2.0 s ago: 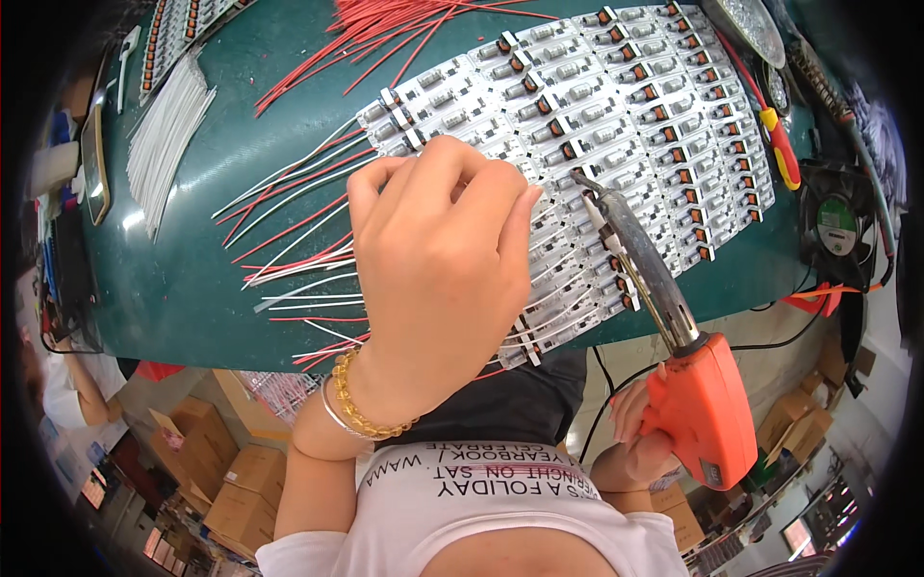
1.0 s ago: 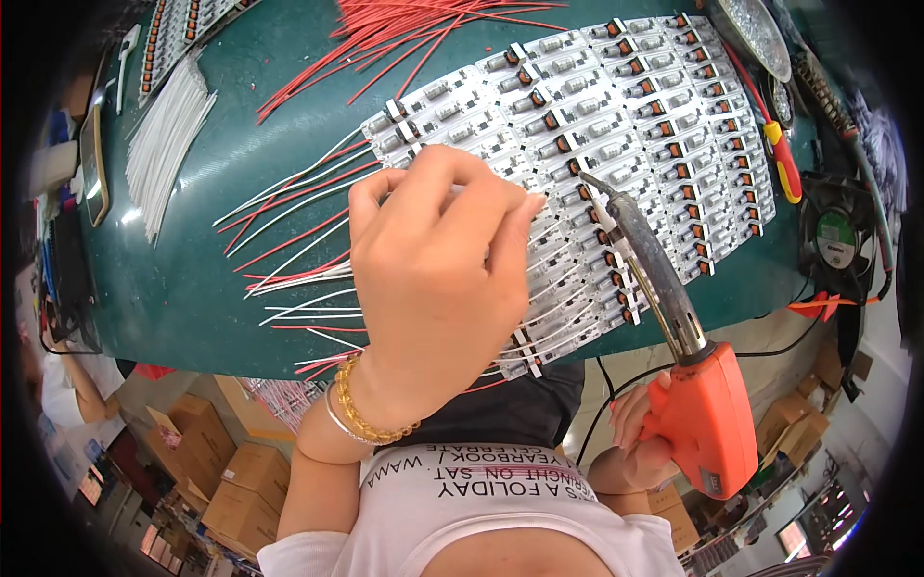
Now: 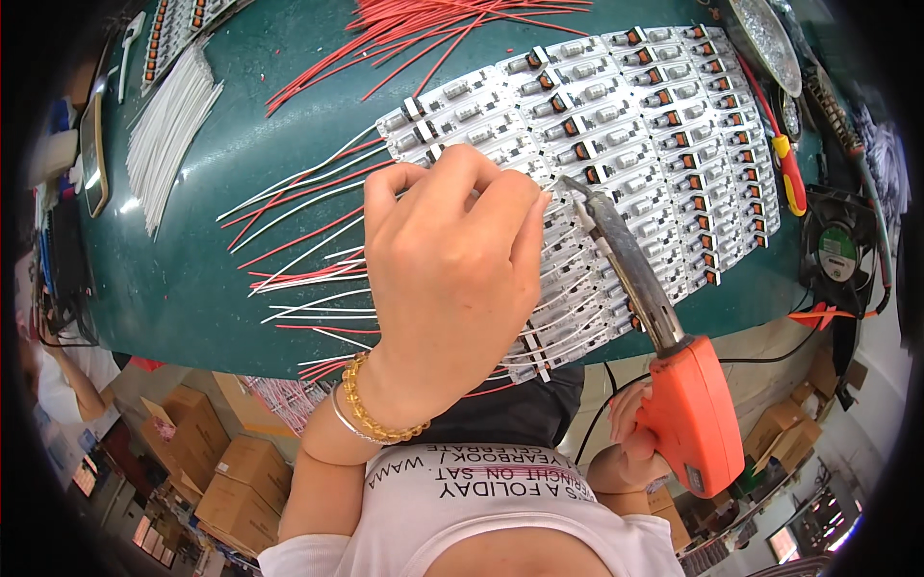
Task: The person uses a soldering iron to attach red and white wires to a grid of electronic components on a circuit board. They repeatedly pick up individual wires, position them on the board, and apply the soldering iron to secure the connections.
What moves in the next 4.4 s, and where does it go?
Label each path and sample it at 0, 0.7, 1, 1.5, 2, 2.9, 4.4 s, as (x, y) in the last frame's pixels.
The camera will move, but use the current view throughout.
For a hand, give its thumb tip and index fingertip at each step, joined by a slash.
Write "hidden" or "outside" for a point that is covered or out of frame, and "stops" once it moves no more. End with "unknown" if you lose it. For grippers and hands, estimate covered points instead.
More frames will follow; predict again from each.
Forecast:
orange soldering gun: (677, 359) (728, 361) (744, 347) (730, 358) (710, 351) (694, 360) (701, 313)
small bunch of white wires: hidden hidden (163, 138) (160, 127) (453, 181) (432, 193) (436, 128)
left hand: (527, 204)/(518, 213) (523, 197)/(512, 191) (205, 115)/(192, 102) (183, 97)/(179, 102) (504, 163)/(480, 169) (506, 170)/(490, 178) (485, 122)/(468, 131)
right hand: (641, 449)/(650, 382) (671, 450)/(685, 354) (693, 435)/(697, 348) (678, 440)/(689, 350) (653, 453)/(665, 348) (628, 439)/(643, 377) (656, 424)/(665, 328)

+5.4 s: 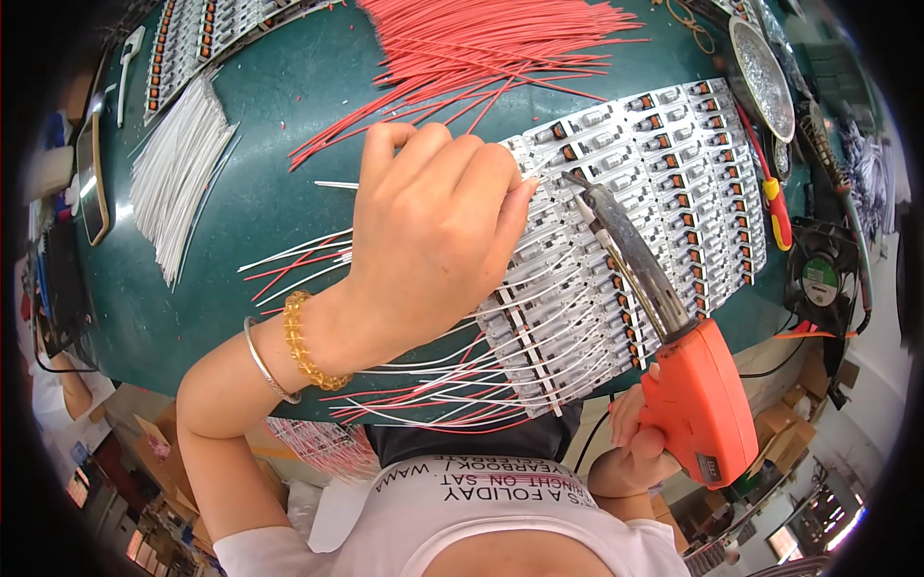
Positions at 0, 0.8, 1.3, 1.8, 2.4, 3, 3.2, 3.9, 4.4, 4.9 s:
orange soldering gun: (684, 343) (673, 306) (689, 318) (689, 287) (670, 274) (716, 315) (725, 333) (724, 354) (726, 353) (735, 352)
small bunch of white wires: (433, 185) (421, 173) (419, 172) (445, 164) (441, 162) (381, 165) (195, 155) hidden hidden hidden
small bunch of red wires: hidden hidden hidden hidden hidden hidden hidden (473, 4) outside outside
left hand: (514, 185)/(498, 200) (508, 165)/(490, 169) (506, 164)/(489, 170) (501, 150)/(478, 157) (497, 149)/(472, 155) (441, 136)/(420, 137) (222, 143)/(215, 148) (498, 30)/(486, 23) outside outside
right hand: (651, 450)/(660, 357) (652, 429)/(655, 343) (658, 438)/(665, 341) (668, 409)/(668, 327) (634, 391)/(660, 334) (673, 437)/(683, 342) (682, 440)/(691, 351) (682, 438)/(689, 362) (689, 431)/(691, 360) (692, 424)/(693, 357)

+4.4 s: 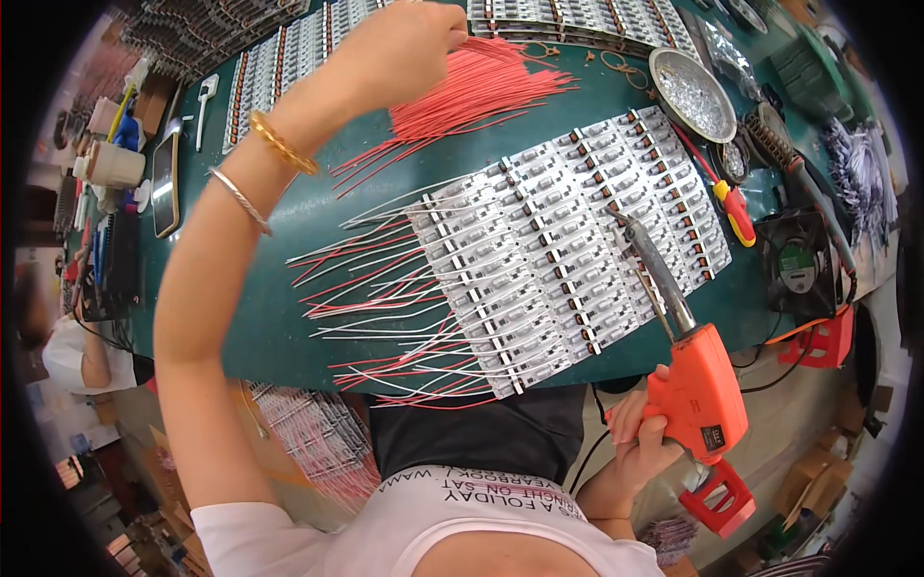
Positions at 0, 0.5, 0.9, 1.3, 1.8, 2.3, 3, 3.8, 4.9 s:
orange soldering gun: (692, 343) (704, 345) (703, 343) (704, 342) (702, 342) (707, 343) (701, 338) (635, 289) (638, 310)
small bunch of red wires: (455, 50) (453, 79) (410, 106) (374, 84) (401, 174) (395, 119) (424, 210) (433, 218) (435, 223)
left hand: (455, 36)/(449, 34) (415, 56)/(393, 41) (395, 77)/(381, 67) (364, 82)/(362, 105) (384, 182)/(379, 179) (381, 105)/(368, 105) (443, 177)/(434, 175) (469, 195)/(451, 197) (477, 207)/(469, 202)
right hand: (659, 421)/(661, 359) (665, 417)/(666, 358) (669, 416)/(670, 358) (668, 416)/(668, 358) (662, 418)/(665, 358) (670, 415)/(669, 358) (652, 429)/(662, 348) (610, 391)/(629, 343) (614, 411)/(631, 344)

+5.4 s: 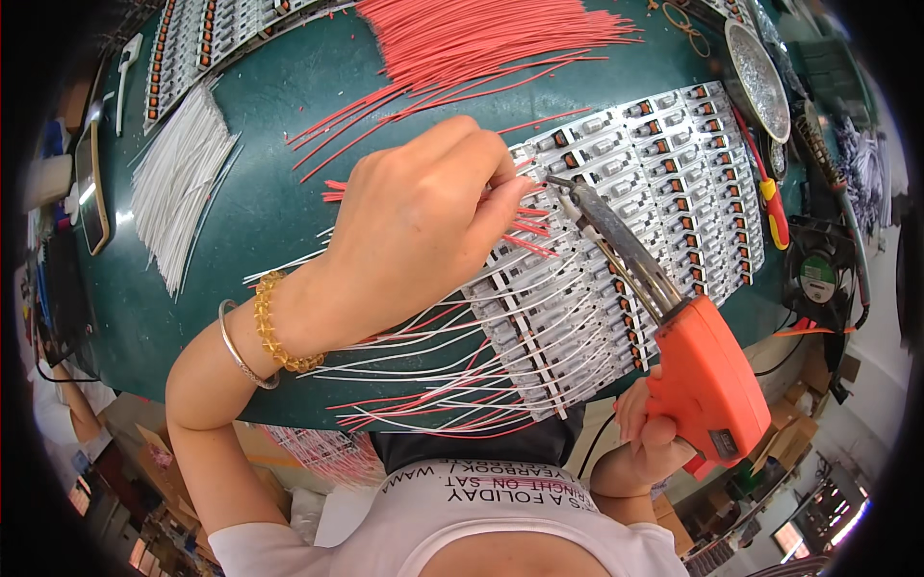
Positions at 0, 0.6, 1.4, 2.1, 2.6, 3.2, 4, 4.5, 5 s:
orange soldering gun: (681, 320) (695, 330) (673, 337) (708, 358) (673, 355) (702, 365) (682, 373) (696, 380) (669, 383)
small bunch of red wires: (450, 211) (451, 206) (457, 224) (475, 241) (469, 241) (482, 249) (471, 258) (489, 267) (485, 277)
left hand: (506, 186)/(487, 181) (508, 182)/(495, 177) (512, 202)/(500, 203) (521, 230)/(519, 221) (522, 231)/(515, 225) (532, 239)/(526, 233) (523, 245)/(516, 244) (544, 258)/(537, 254) (535, 268)/(533, 266)
right hand: (663, 435)/(664, 357) (659, 441)/(667, 354) (651, 444)/(651, 366) (675, 439)/(665, 368) (660, 445)/(647, 379) (674, 446)/(663, 373) (658, 462)/(654, 381) (658, 463)/(664, 384) (637, 469)/(637, 423)

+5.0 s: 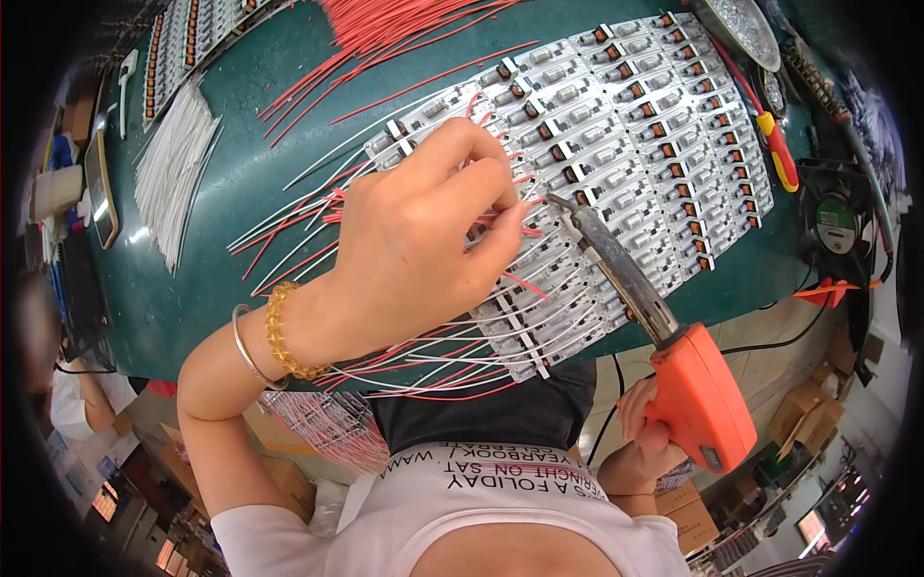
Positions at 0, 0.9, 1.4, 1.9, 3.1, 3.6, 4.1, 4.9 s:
orange soldering gun: (677, 346) (696, 350) (701, 336) (715, 312) (668, 363) (684, 370) (686, 386) (693, 392)
small bunch of red wires: (448, 222) (443, 231) (455, 190) (469, 205) (443, 248) (442, 251) (456, 262) (469, 274)
left hand: (503, 211)/(496, 206) (493, 215)/(498, 205) (509, 187)/(457, 180) (522, 208)/(502, 199) (508, 226)/(500, 235) (515, 230)/(507, 235) (525, 254)/(526, 257) (532, 259)/(535, 267)
right hand: (641, 445)/(644, 394) (664, 447)/(662, 348) (669, 424)/(669, 345) (690, 396)/(690, 330) (638, 436)/(622, 429) (642, 459)/(637, 426) (641, 462)/(633, 432) (642, 479)/(662, 387)

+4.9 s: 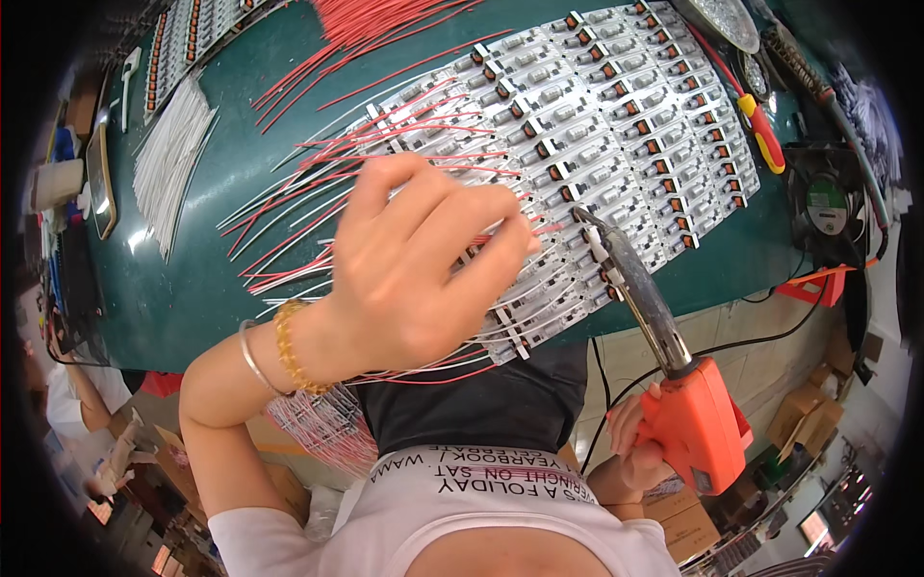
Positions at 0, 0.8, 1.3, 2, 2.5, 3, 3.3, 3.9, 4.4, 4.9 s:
orange soldering gun: (684, 379) (674, 392) (687, 396) (676, 406) (684, 409) (659, 413) (673, 420) (664, 400) (672, 403) (686, 374)
small bunch of red wires: (440, 251) (440, 244) (453, 256) (447, 253) (450, 260) (445, 256) (443, 259) (437, 252) (435, 252) (395, 57)
left hand: (504, 237)/(504, 241) (514, 250)/(515, 251) (526, 271)/(521, 264) (528, 269)/(526, 270) (525, 284)/(530, 282) (526, 280)/(535, 283) (528, 282)/(534, 285) (524, 262)/(527, 262) (525, 261)/(526, 262) (471, 63)/(464, 49)
right hand: (633, 473)/(652, 376) (623, 465)/(621, 449) (632, 483)/(645, 407) (620, 466)/(620, 455) (641, 475)/(624, 466) (623, 464)/(615, 454) (628, 469)/(617, 450) (624, 444)/(614, 442) (627, 459)/(620, 459) (652, 438)/(645, 393)

